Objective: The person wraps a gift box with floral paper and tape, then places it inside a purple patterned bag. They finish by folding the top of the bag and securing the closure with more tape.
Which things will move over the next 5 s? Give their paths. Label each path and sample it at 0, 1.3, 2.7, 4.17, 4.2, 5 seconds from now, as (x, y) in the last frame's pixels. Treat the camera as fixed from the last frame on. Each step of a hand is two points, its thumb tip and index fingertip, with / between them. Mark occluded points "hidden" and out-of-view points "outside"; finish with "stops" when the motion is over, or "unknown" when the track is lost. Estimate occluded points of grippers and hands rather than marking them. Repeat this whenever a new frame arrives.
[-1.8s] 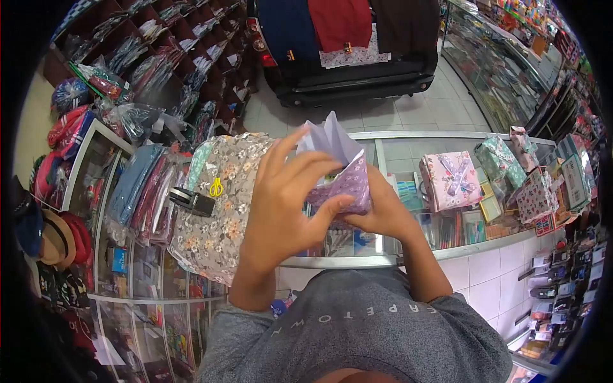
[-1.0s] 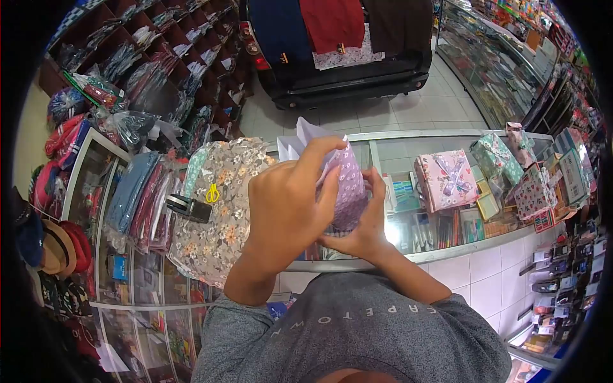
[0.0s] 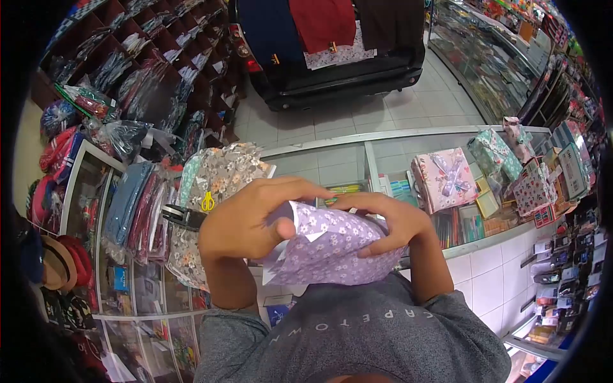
purple floral paper gift bag: (330, 245) (320, 218) stops
left hand: (296, 235)/(319, 187) (291, 249)/(303, 200) (304, 237)/(310, 204) (309, 221)/(306, 185) (310, 222)/(307, 186) (295, 225)/(293, 196)
right hand: (366, 259)/(329, 208) (352, 249)/(336, 210) (337, 248)/(336, 217) (340, 239)/(339, 219) (339, 239)/(340, 219) (339, 238)/(345, 226)

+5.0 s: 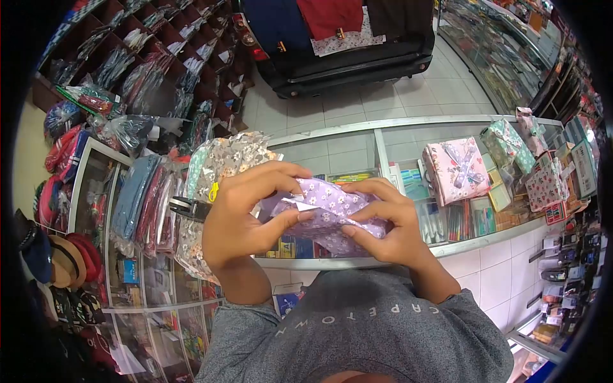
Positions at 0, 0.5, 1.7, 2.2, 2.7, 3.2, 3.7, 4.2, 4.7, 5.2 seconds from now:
purple floral paper gift bag: (326, 213) (330, 215) (340, 242) (334, 245) (323, 250) (333, 258) (336, 223) (331, 225) (321, 211) (293, 173)
left hand: (300, 219)/(298, 189) (306, 217)/(308, 178) (326, 245)/(337, 208) (304, 239)/(311, 229) (292, 247)/(295, 238) (324, 263)/(333, 231) (313, 243)/(302, 179) (305, 210)/(303, 196) (303, 179)/(296, 162) (269, 119)/(272, 118)
right hand: (347, 232)/(352, 219) (341, 239)/(351, 184) (342, 233)/(340, 221) (341, 254)/(335, 223) (336, 251)/(330, 236) (340, 249)/(336, 238) (347, 221)/(348, 213) (345, 217)/(350, 205) (326, 190)/(330, 179) (297, 133)/(299, 128)

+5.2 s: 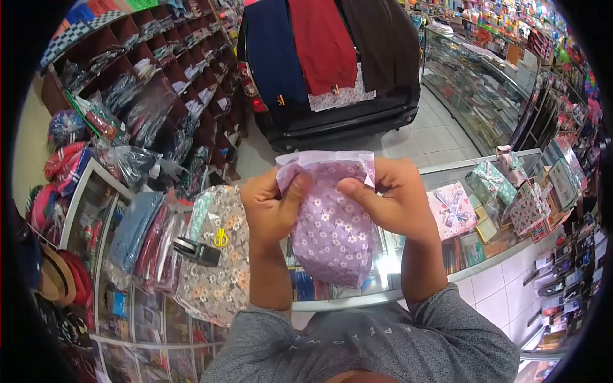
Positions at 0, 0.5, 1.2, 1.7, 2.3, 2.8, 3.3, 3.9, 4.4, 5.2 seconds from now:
purple floral paper gift bag: (330, 218) (309, 198) (304, 173) (312, 163) (317, 184) (341, 209) (347, 212) (344, 214) (339, 212) (339, 213)
left hand: (312, 174)/(310, 172) (287, 163)/(291, 167) (299, 160)/(292, 140) (308, 162)/(308, 152) (309, 163)/(314, 163) (328, 173)/(333, 172) (327, 174)/(333, 175) (329, 174)/(333, 175) (324, 174)/(328, 169) (324, 173)/(326, 169)
right hand: (337, 186)/(336, 182) (318, 164)/(312, 157) (314, 156)/(318, 161) (320, 152)/(320, 149) (325, 148)/(326, 150) (337, 170)/(340, 172) (342, 168)/(338, 171) (345, 172)/(342, 174) (340, 166)/(335, 165) (339, 172)/(334, 171)

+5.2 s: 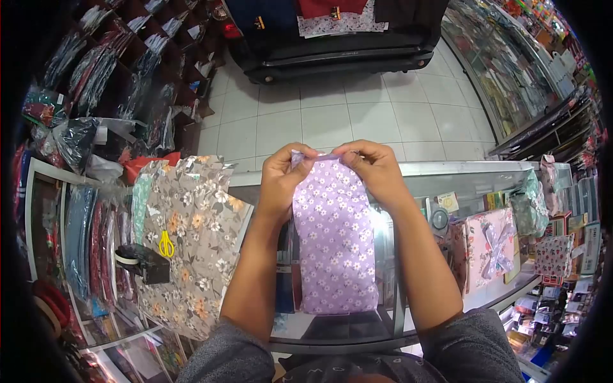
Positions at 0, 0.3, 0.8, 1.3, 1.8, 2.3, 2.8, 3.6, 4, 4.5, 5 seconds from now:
left hand: (313, 159)/(316, 149) (314, 150)/(317, 140) (312, 148)/(318, 138) (315, 152)/(318, 140) (315, 155)/(320, 145) (312, 159)/(314, 144) (312, 174)/(306, 167) (307, 155)/(300, 124) (308, 157)/(300, 123) (308, 158)/(300, 123) (310, 153)/(318, 158)
right hand: (340, 157)/(331, 153) (338, 152)/(331, 146) (343, 144)/(334, 137) (340, 146)/(331, 139) (339, 151)/(329, 145) (336, 158)/(327, 142) (340, 164)/(334, 160) (339, 152)/(335, 150) stops

